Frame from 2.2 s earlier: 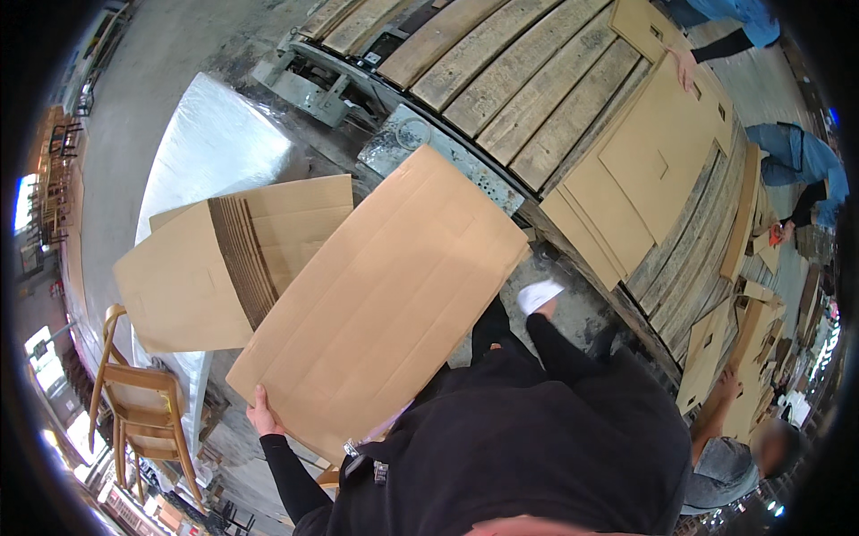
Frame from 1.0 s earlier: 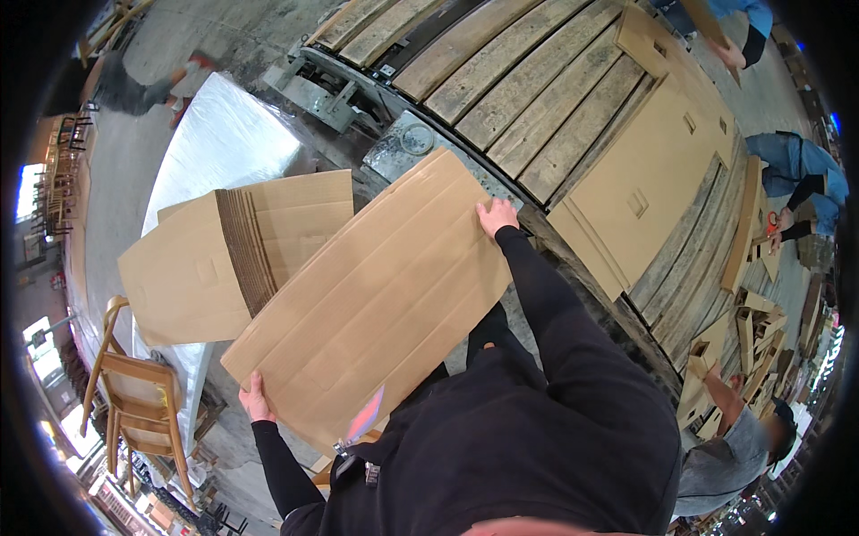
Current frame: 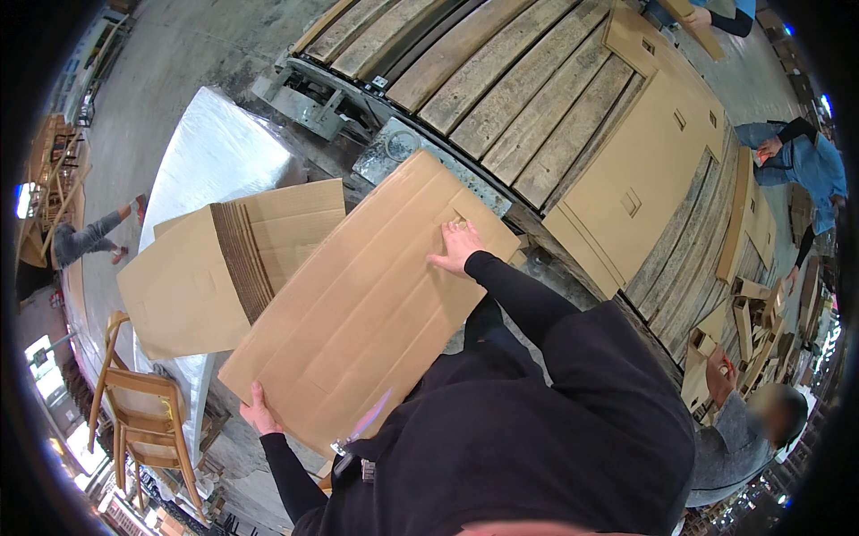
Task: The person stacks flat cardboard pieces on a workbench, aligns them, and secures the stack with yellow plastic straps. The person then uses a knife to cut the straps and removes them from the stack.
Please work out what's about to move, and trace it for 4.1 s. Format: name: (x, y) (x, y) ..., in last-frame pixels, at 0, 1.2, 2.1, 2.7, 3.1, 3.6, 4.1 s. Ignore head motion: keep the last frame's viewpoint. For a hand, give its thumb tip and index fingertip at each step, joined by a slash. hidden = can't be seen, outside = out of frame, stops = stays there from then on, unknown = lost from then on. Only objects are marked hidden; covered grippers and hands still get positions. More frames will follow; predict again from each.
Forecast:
bundle of flat cardboard sheets: (366, 301) (348, 329) (339, 326) (326, 332) (319, 330) (408, 226) (410, 223)
left hand: (253, 381)/(248, 377) (238, 422)/(231, 418) (242, 418)/(235, 417) (237, 412)/(231, 410) (229, 403)/(225, 398) (327, 278)/(320, 284) (334, 275)/(325, 283)
right hand: (431, 258)/(447, 223) (421, 283)/(430, 251) (423, 289)/(426, 244) (412, 275)/(431, 251) (402, 249)/(433, 241) (419, 241)/(421, 207) (404, 319)/(401, 265)

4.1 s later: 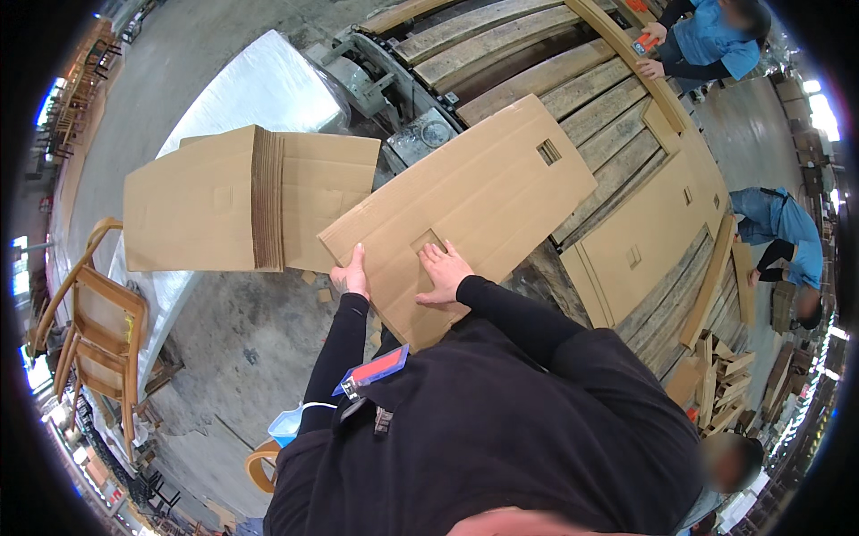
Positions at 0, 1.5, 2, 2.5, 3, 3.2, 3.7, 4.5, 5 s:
bundle of flat cardboard sheets: (459, 214) (652, 233) stops
bundle of flat cardboard sheets: (191, 204) (191, 204) (196, 221) (194, 216) (187, 214) (184, 219) (272, 259) (366, 302) (372, 298)
left hand: (361, 243)/(345, 248) (311, 270)/(309, 274) (245, 279)/(258, 277) (243, 276)/(260, 270) (222, 286)/(247, 278) (198, 303)/(232, 283) (145, 385)/(157, 339) (271, 385)/(258, 372) (268, 394)/(256, 381)
right hand: (416, 302)/(425, 252) (445, 305)/(445, 271) (255, 230)/(274, 226) (258, 225)/(274, 222) (231, 232)/(247, 226) (223, 238)/(239, 218) (472, 244)/(464, 220) (446, 280)/(463, 241) (446, 285)/(462, 253)

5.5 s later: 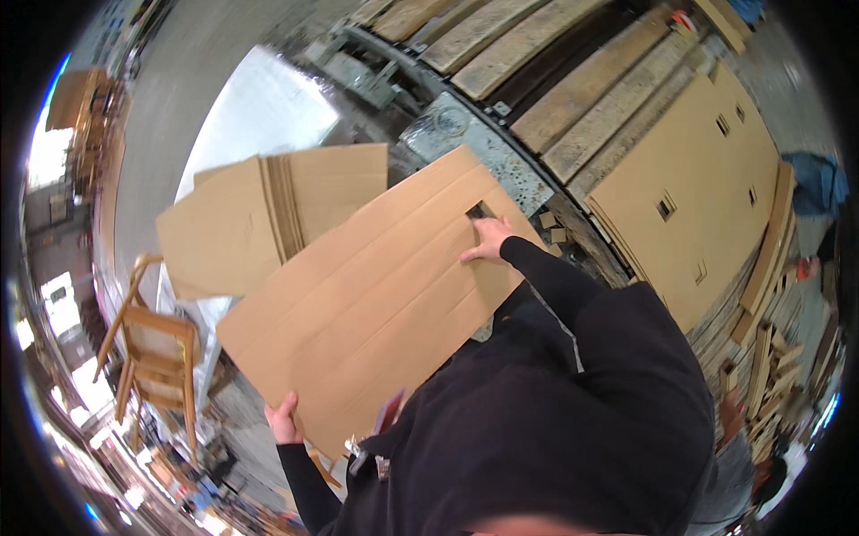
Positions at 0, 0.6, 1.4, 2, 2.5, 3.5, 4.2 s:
bundle of flat cardboard sheets: (376, 301) (357, 309) (445, 200) (642, 99) stops
bundle of flat cardboard sheets: (217, 230) (217, 230) (217, 230) (217, 230) (228, 249) (219, 247) (211, 250)
left hand: (291, 393)/(280, 380) (304, 375)/(294, 364) (325, 329)/(312, 312) (397, 249)/(396, 246) (278, 274)/(293, 277) (280, 270)/(287, 279) (219, 348)/(239, 316)
right hand: (461, 261)/(472, 222) (371, 373)/(332, 343) (367, 339)/(389, 311) (476, 240)/(480, 225) (275, 239)/(295, 231) (268, 236)/(301, 227) (274, 227)/(276, 220)

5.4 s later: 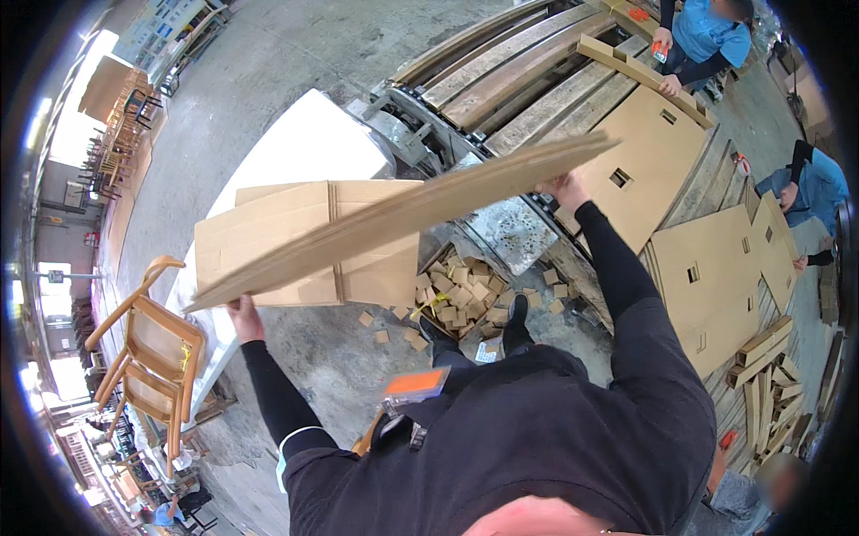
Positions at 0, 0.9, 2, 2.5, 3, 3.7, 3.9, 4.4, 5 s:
bundle of flat cardboard sheets: (403, 217) (413, 267) (427, 254) (418, 255) (420, 250) (433, 271) (425, 274) (421, 271) (421, 267)
left hand: (242, 285)/(234, 278) (263, 308)/(270, 305) (269, 301)/(272, 301) (292, 308)/(284, 303) (288, 315)/(272, 309) (303, 358)/(294, 354) (307, 360)/(295, 357) (304, 363)/(291, 360) (305, 375)/(293, 372)
right hand: (535, 186)/(542, 160) (539, 230)/(543, 229) (512, 228)/(523, 228) (471, 249)/(488, 228) (473, 249)/(484, 239) (469, 262)/(481, 249) (466, 271)/(478, 244) (466, 260)/(481, 241) (468, 261)/(480, 251)

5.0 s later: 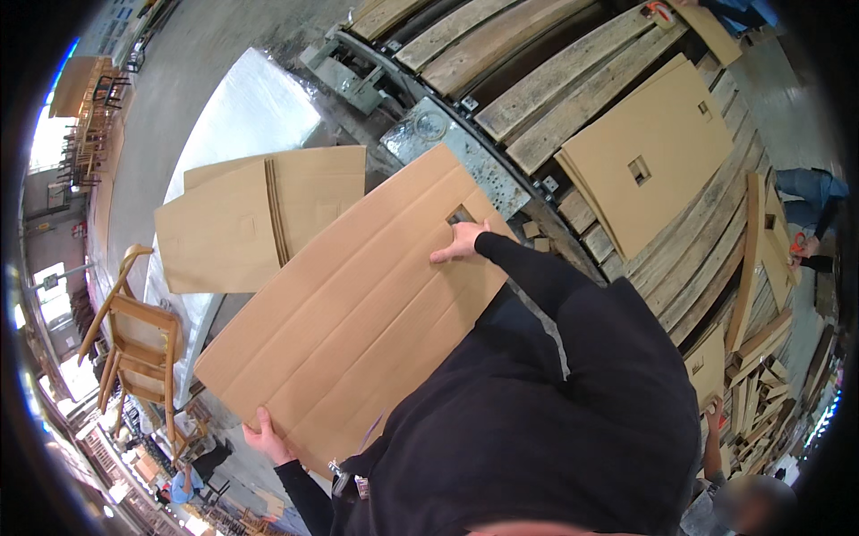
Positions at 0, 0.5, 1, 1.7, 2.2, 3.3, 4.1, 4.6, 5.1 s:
bundle of flat cardboard sheets: (352, 308) (452, 206) (476, 205) (521, 201) (706, 216) (722, 232) stops
bundle of flat cardboard sheets: (255, 221) (255, 221) (255, 221) (255, 221) (255, 221) (232, 241) (212, 238) (189, 252) (206, 217)
left hand: (255, 408)/(246, 401) (351, 254)/(352, 252) (394, 245)/(385, 243) (398, 260)/(386, 253) (571, 275)/(553, 251) (248, 282)/(257, 280) (258, 282)/(290, 283) (185, 297)/(199, 259) (193, 297)/(210, 288)
right hand: (430, 263)/(451, 239) (549, 165)/(571, 134) (438, 284)/(445, 224) (447, 312)/(465, 264) (662, 256)/(674, 240) (361, 212)/(367, 200) (277, 217)/(290, 195) (270, 229)/(257, 195) (301, 186)/(299, 164)

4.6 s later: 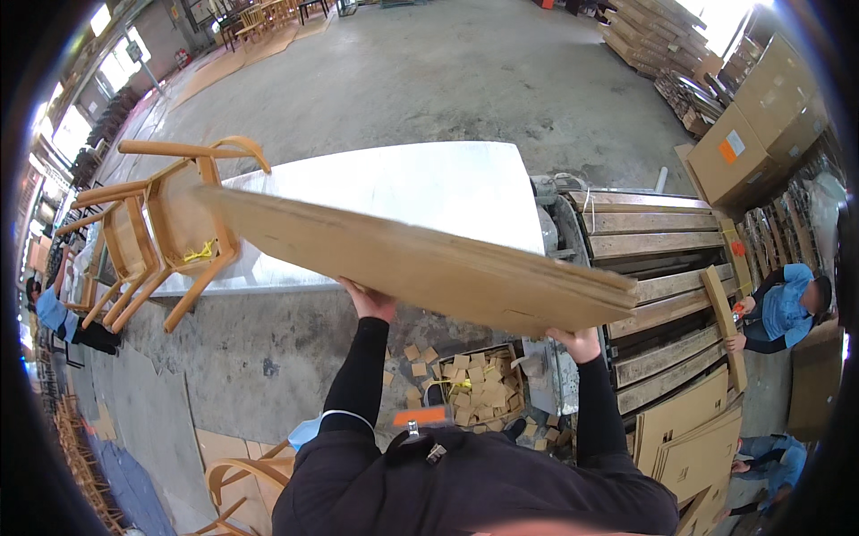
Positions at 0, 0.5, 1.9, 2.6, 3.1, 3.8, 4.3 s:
bundle of flat cardboard sheets: (423, 265) (413, 239) (460, 285) (498, 397) (477, 394) stops
left hand: (337, 277)/(368, 259) (307, 271)/(319, 278) (244, 202)/(266, 198) (393, 401)/(384, 386) (380, 396)/(371, 383) (377, 396)/(364, 380) (380, 386)/(366, 371)
right hand: (545, 335)/(554, 307) (525, 306)/(533, 291) (568, 330)/(585, 311) (577, 381)/(579, 377) (534, 399)/(553, 383) stops

